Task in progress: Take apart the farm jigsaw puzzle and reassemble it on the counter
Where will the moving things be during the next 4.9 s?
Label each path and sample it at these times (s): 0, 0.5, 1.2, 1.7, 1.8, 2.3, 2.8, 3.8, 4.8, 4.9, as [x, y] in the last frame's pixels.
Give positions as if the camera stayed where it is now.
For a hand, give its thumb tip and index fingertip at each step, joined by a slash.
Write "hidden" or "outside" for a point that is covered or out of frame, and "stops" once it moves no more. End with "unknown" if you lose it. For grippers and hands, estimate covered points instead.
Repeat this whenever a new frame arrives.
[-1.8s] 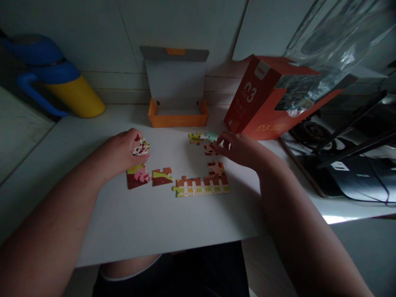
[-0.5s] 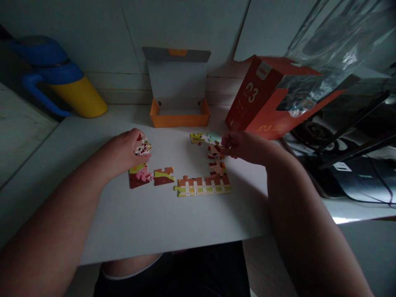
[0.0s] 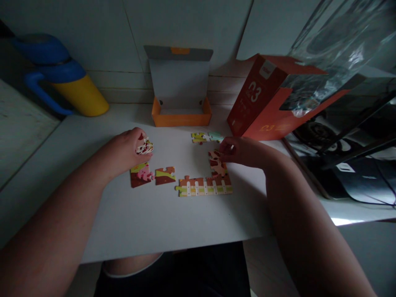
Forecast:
stack of puzzle pieces: [144, 146] [144, 147] [145, 147] [145, 146] [145, 147] [144, 147] [142, 139] [173, 158] [170, 160] [167, 156]
pink and brown cow puzzle piece: hidden hidden hidden hidden hidden hidden hidden hidden [178, 156] [182, 148]
left hand: [150, 154]/[145, 142] [150, 153]/[146, 142] [150, 154]/[146, 142] [150, 153]/[146, 141] [150, 153]/[146, 141] [150, 154]/[147, 141] [154, 150]/[145, 137] [179, 168]/[175, 152] [176, 168]/[176, 150] [175, 165]/[172, 148]
right hand: [222, 159]/[222, 154] [220, 162]/[220, 153] [214, 161]/[222, 155] [217, 161]/[222, 154] [220, 161]/[222, 154] [216, 160]/[219, 154] [211, 154]/[212, 153] [189, 159]/[187, 148] [190, 162]/[188, 156] [195, 157]/[194, 152]

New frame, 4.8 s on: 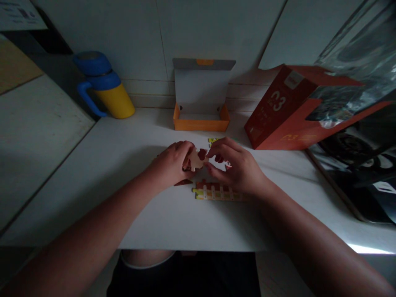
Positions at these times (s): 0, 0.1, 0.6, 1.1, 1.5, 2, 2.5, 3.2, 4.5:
stack of puzzle pieces: [188, 162] [186, 158] [182, 151] stops
pink and brown cow puzzle piece: [197, 158] [202, 152] [209, 154] [204, 157] [203, 160] [208, 159] [208, 159] [209, 161] [204, 164]
left hand: [194, 170]/[195, 153] [193, 167]/[191, 151] [190, 160]/[183, 145] stops
right hand: [211, 165]/[209, 160] [215, 161]/[215, 156] [220, 162]/[221, 163] [211, 163]/[204, 160] [198, 171]/[210, 156] [218, 158]/[208, 152] [203, 162]/[210, 156] [214, 166]/[214, 155] [195, 173]/[206, 162]

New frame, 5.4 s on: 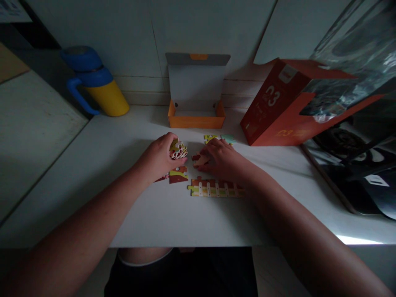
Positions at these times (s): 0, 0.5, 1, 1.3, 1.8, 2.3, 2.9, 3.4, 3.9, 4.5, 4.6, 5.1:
stack of puzzle pieces: [178, 150] [178, 150] [178, 150] [178, 149] [178, 151] [178, 150] [188, 156] [187, 161] [187, 163] [187, 163] [185, 162] [186, 157]
pink and brown cow puzzle piece: [201, 160] [213, 161] [216, 169] [216, 170] [216, 171] [215, 171] hidden hidden hidden [215, 171] stops
green puzzle piece with brown patch: hidden hidden hidden hidden hidden hidden hidden [191, 160] [192, 162] [194, 160] [203, 156] [232, 165]
left hand: [184, 158]/[179, 144] [184, 158]/[178, 145] [184, 158]/[178, 145] [184, 158]/[178, 145] [185, 159]/[178, 145] [184, 159]/[178, 145] [192, 167]/[189, 149] [192, 169]/[194, 153] [189, 170]/[195, 155] [191, 169]/[194, 154] [191, 168]/[192, 153] [190, 167]/[189, 151]
right hand: [199, 168]/[201, 156] [211, 167]/[206, 155] [215, 172]/[212, 171] [216, 172]/[212, 170] [215, 175]/[213, 170] [216, 177]/[211, 172] [202, 167]/[201, 154] [204, 165]/[200, 157] [199, 161]/[203, 166] [202, 157]/[207, 162] [212, 153]/[216, 159] [233, 160]/[240, 164]

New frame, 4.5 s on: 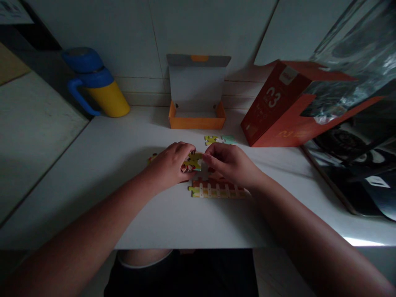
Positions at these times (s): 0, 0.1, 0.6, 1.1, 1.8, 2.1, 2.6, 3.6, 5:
green puzzle piece with brown patch: [195, 161] [203, 157] [233, 166] [227, 157] [229, 153] [229, 152] [228, 153] [227, 152] [227, 149]
left hand: [192, 170]/[194, 155] [192, 169]/[193, 154] [191, 168]/[189, 152] [190, 168]/[189, 152] [191, 168]/[189, 153] [191, 169]/[189, 153] [191, 169]/[189, 153] [191, 169]/[189, 153] [199, 175]/[200, 158]
right hand: [203, 158]/[208, 164] [213, 154]/[217, 160] [234, 161]/[241, 165] [227, 158]/[225, 150] [229, 148]/[221, 142] [231, 146]/[221, 140] [226, 150]/[222, 144] [229, 152]/[223, 147] [202, 164]/[208, 171]

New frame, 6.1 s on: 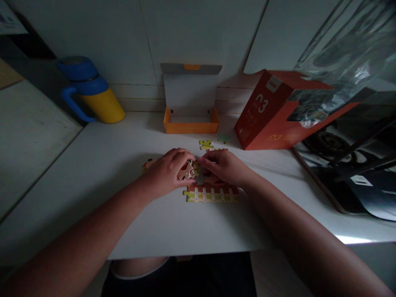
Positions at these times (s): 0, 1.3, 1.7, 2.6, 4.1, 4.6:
stack of puzzle pieces: [187, 170] [173, 162] [170, 161] [163, 161] [149, 142] [158, 148]
teal and orange puzzle piece: [197, 169] [194, 167] [190, 170] [179, 175] [176, 166] [179, 175]
brown puzzle piece with green stripe: hidden [168, 182] [148, 184] stops
left hand: [193, 181]/[194, 163] [174, 169]/[177, 157] [172, 169]/[175, 158] [163, 169]/[166, 159] [155, 149]/[148, 139] [163, 154]/[158, 145]
right hand: [200, 162]/[203, 169] [203, 163]/[205, 167] [200, 169]/[203, 173] [189, 172]/[191, 176] [186, 165]/[189, 168] [192, 171]/[193, 174]

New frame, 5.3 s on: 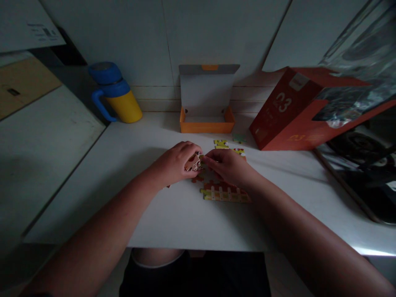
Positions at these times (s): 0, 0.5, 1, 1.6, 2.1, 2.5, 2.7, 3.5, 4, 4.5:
stack of puzzle pieces: [194, 163] [187, 155] stops
green puzzle piece with white marks: [203, 160] [206, 154] [223, 143] [221, 155] [223, 154] [221, 156] [220, 157] [220, 158] [215, 157] [212, 158]
yellow-green patterned puzzle piece: [221, 144] [221, 144] [221, 144] [221, 144] [221, 144] [210, 146] [211, 145] [211, 145] [208, 148] [206, 150]
left hand: [196, 170]/[200, 156] [189, 160]/[193, 149] [189, 160]/[191, 149] [189, 162]/[191, 150] [189, 162]/[191, 152] stops
right hand: [204, 159]/[207, 168] [213, 155]/[216, 162] [232, 143]/[234, 151] [228, 154]/[236, 164] [239, 145]/[237, 149] [229, 148]/[221, 144] [225, 151]/[224, 145] [221, 164]/[222, 152] [213, 161]/[217, 151] [214, 161]/[214, 152]

